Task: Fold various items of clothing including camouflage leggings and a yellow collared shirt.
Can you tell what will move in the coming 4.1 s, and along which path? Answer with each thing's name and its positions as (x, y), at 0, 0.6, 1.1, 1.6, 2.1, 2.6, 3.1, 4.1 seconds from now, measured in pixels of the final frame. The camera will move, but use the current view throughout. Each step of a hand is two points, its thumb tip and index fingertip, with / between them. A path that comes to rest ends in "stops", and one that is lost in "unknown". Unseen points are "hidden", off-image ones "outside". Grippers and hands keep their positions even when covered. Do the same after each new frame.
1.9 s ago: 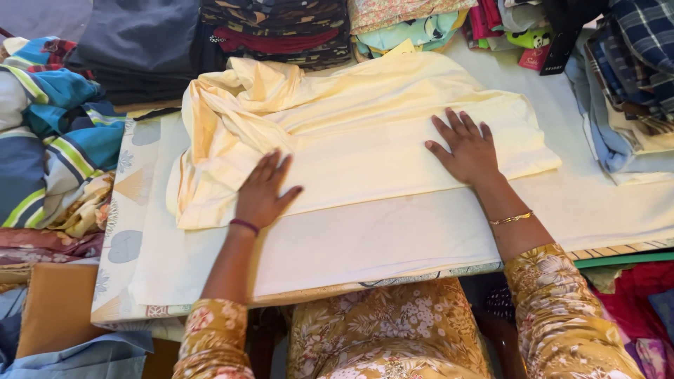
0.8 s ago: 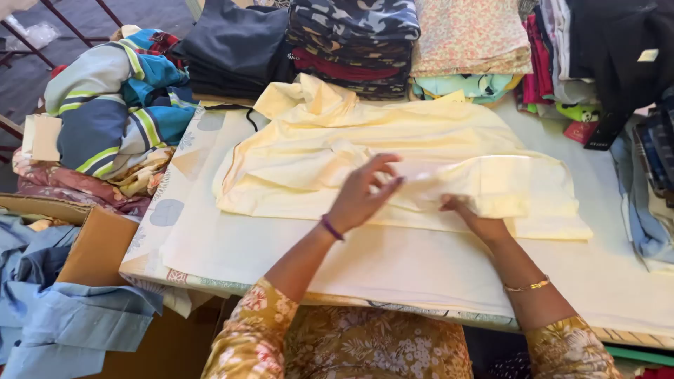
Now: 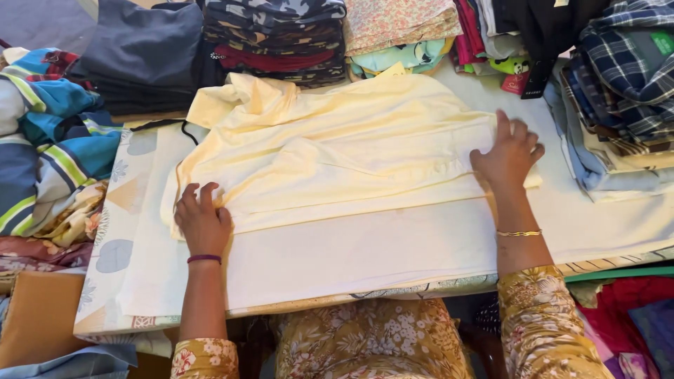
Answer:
left hand: (223, 209)/(215, 185) (318, 172)/(310, 146) (283, 168)/(267, 140) (286, 155)/(290, 152) (259, 143)/(286, 145) (259, 172)/(265, 168) (306, 171)/(303, 145) (235, 233)/(246, 205)
right hand: (474, 148)/(497, 107) (407, 171)/(412, 147) (465, 147)/(483, 125) (488, 165)/(524, 148) (417, 130)/(428, 88) (347, 181)/(343, 151) (323, 200)/(317, 171) (508, 197)/(493, 177)

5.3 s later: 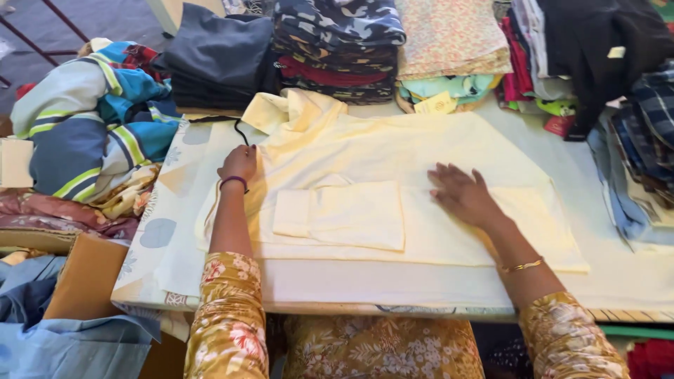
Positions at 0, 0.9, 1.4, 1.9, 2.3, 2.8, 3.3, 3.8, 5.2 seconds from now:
pale yellow collared shirt: (384, 184) (400, 189) (397, 190) (389, 194) (378, 199) (380, 198) (375, 196) (384, 193) (371, 187)
left hand: (254, 148)/(248, 152) (247, 159)/(232, 164) (237, 171)/(228, 171) (325, 147)/(324, 135) (331, 159)/(330, 141) (330, 158)/(329, 141) (328, 156)/(328, 139) (295, 97)/(286, 87) (114, 119)/(129, 112)
right hand: (439, 194)/(435, 172) (434, 201)/(431, 177) (432, 201)/(429, 177) (458, 152)/(451, 142) (472, 136)/(471, 125) (514, 142)/(518, 134) (531, 172)/(554, 159) (474, 136)/(471, 123) (525, 159)/(521, 156)

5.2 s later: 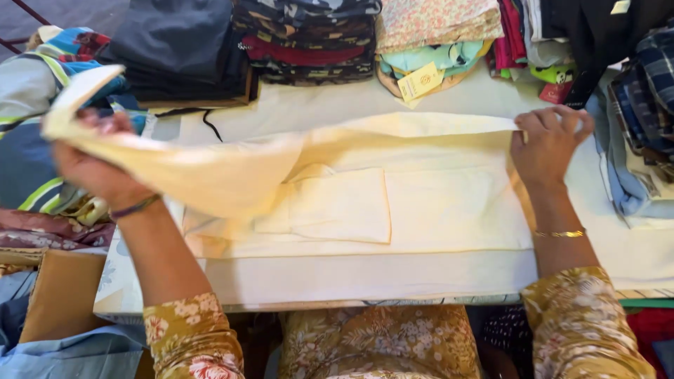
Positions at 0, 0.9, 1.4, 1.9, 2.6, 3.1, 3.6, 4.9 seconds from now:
pale yellow collared shirt: (353, 181) (365, 196) (364, 199) (370, 195) (364, 180) (369, 172) (369, 171) (364, 164)
left hand: (52, 128)/(69, 118) (254, 162)/(243, 155) (225, 163)/(199, 146) (216, 147)/(195, 136) (205, 124)/(211, 118) (230, 127)/(229, 120) (301, 136)/(295, 112) unknown
right hand: (524, 136)/(518, 132) (544, 166)/(549, 172) (529, 174)/(553, 155) (533, 136)/(555, 131) (523, 116)/(540, 114) (539, 121)/(551, 106) (401, 160)/(404, 130) (570, 100)/(576, 97)

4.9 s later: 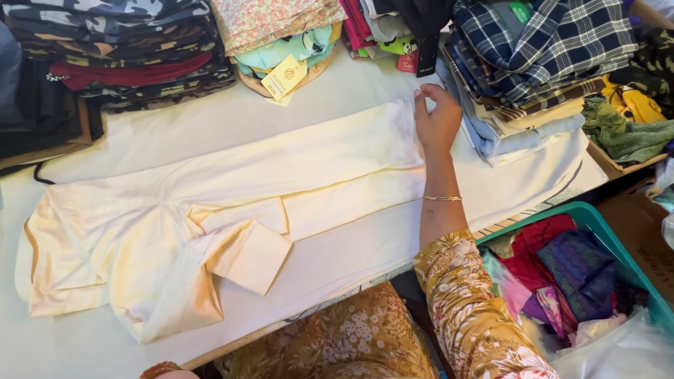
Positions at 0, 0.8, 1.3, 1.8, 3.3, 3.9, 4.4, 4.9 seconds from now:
pale yellow collared shirt: (247, 200) (246, 199) (242, 196) (249, 201) (255, 207) (265, 218) (268, 210) (276, 210)
right hand: (418, 91)/(423, 88) (418, 90)/(422, 87) (421, 114)/(420, 112) (414, 121)/(415, 135) (347, 166)/(346, 138) (366, 144)/(388, 112) (366, 137)/(380, 112) (324, 198)/(328, 172)

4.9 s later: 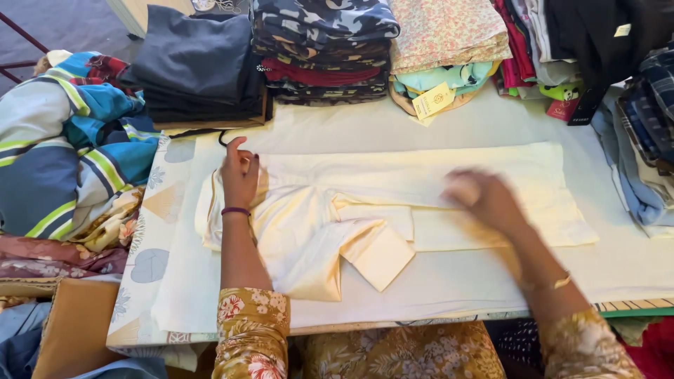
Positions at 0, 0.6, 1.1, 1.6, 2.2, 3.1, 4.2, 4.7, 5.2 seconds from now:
pale yellow collared shirt: (388, 202) (377, 200) (386, 187) (376, 194) (373, 198) (389, 195) (321, 192) stops
left hand: (257, 157)/(246, 138) (243, 147)/(248, 139) (242, 145)/(262, 151) (267, 165)/(266, 153) (391, 223)/(391, 176) (289, 148)/(263, 129) (299, 158)/(314, 151) (289, 176)/(282, 158) (285, 173)/(279, 176)
right hand: (448, 198)/(455, 177) (496, 360)/(500, 356) (588, 145)/(587, 158) (549, 174)/(540, 175) (428, 181)/(426, 159) (511, 168)/(559, 148) (343, 156)/(346, 84) (361, 218)/(358, 179) (366, 216)/(362, 178)

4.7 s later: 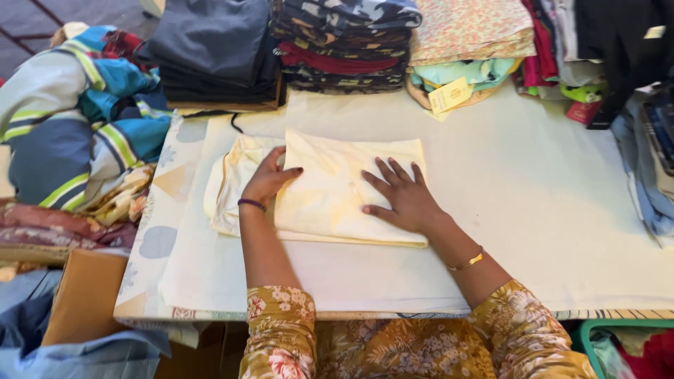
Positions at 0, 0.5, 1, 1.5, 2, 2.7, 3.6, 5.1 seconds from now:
pale yellow collared shirt: (321, 189) (325, 187) (327, 189) (328, 189) (331, 188) (370, 177) (370, 177) (361, 179)
left hand: (297, 167)/(292, 149) (293, 163)/(287, 166) (286, 177)/(283, 177) (303, 188)/(285, 192) (307, 169)/(289, 169) (347, 157)/(340, 158) (346, 157)/(341, 156) (388, 154)/(379, 137)
right hand: (365, 212)/(365, 173) (370, 211)/(369, 172) (371, 212)/(370, 174) (372, 213)/(371, 175) (416, 176)/(434, 143) (455, 114)/(454, 107) (488, 224)/(481, 211) (418, 155)/(424, 136)

